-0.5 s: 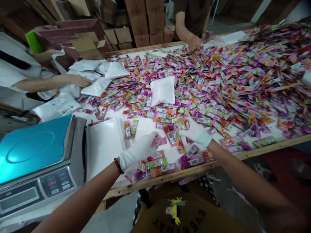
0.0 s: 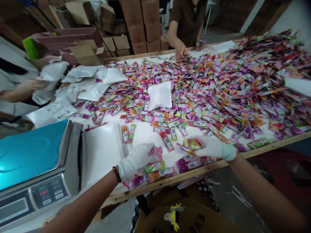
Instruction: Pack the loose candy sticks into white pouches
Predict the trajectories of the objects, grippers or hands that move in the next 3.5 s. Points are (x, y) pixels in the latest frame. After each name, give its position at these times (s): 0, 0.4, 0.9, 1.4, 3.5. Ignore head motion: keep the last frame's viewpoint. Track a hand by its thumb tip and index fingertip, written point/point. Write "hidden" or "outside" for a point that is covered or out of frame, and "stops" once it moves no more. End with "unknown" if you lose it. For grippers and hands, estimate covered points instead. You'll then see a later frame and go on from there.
bunch of candy sticks: (193, 144) (175, 127) (170, 130) (174, 132) (176, 132)
left hand: (154, 155)/(153, 153) (155, 159)/(155, 154) (155, 160)/(156, 161) (164, 144)/(168, 143) (160, 146)/(162, 145)
right hand: (194, 152)/(185, 143) (175, 133)/(174, 128) (171, 135)/(172, 126) (175, 137)/(177, 133) (179, 133)/(174, 130)

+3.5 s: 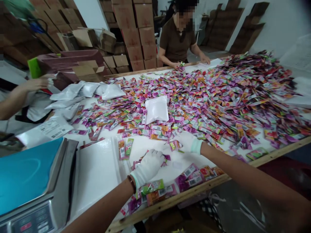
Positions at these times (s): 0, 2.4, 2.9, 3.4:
white pouch: (96, 173) (99, 171) (137, 153) (135, 147)
bunch of candy sticks: (175, 145) hidden (167, 162) (164, 158)
left hand: (159, 161)/(162, 160) (105, 188)/(104, 184) (160, 154)/(161, 156) (159, 151)/(163, 148)

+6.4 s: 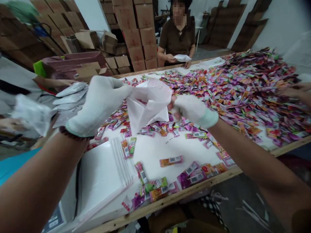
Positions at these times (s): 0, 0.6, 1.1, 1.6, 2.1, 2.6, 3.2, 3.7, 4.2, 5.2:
white pouch: (148, 106) (143, 140) (150, 145) (150, 146) (149, 145) (153, 146) (150, 142) (148, 156) (114, 94) (114, 94)
orange candy stick: (171, 161) (167, 154) hidden hidden hidden hidden hidden hidden hidden hidden
left hand: (130, 92)/(126, 101) (158, 150)/(158, 148) (158, 142)/(159, 136) (165, 145)/(168, 138) (171, 152)/(172, 144) (165, 164)/(171, 156) (147, 166)/(148, 167) unknown
right hand: (171, 107)/(169, 114) (170, 155)/(169, 155) (161, 163)/(159, 162) (175, 168)/(175, 168) (175, 166)/(176, 168) (180, 180)/(175, 181) (170, 146)/(170, 149) (162, 152)/(167, 152) (187, 118)/(189, 108) (187, 144)/(184, 137)

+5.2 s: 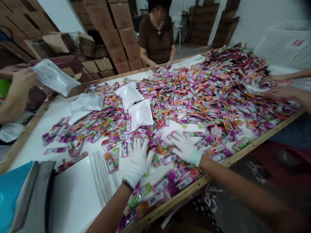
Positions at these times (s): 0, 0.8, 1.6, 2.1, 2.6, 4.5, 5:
bunch of candy sticks: hidden hidden hidden (115, 140) hidden (155, 157) (162, 149)
left hand: (151, 152)/(148, 139) (145, 153)/(143, 143) (129, 141)/(132, 138) (123, 142)/(124, 143) unknown
right hand: (173, 148)/(170, 140) (154, 144)/(151, 136) unknown

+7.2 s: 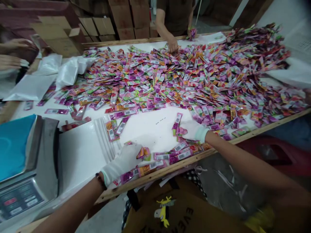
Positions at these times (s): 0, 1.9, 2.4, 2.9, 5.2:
bunch of candy sticks: (144, 153) (167, 99) (157, 88) (172, 98) (157, 130)
left hand: (142, 158)/(140, 156) (162, 101)/(165, 98) (163, 90)/(162, 90) (166, 101)/(170, 98) unknown

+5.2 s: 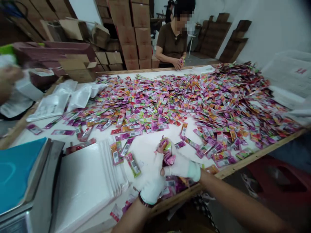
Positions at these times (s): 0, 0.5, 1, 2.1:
white pouch: (80, 181) (80, 181) (115, 165) (140, 144)
bunch of candy sticks: (166, 152) (162, 158) (184, 149) hidden
right hand: (164, 168)/(161, 146) (159, 158)/(159, 160) (180, 153)/(179, 142) unknown

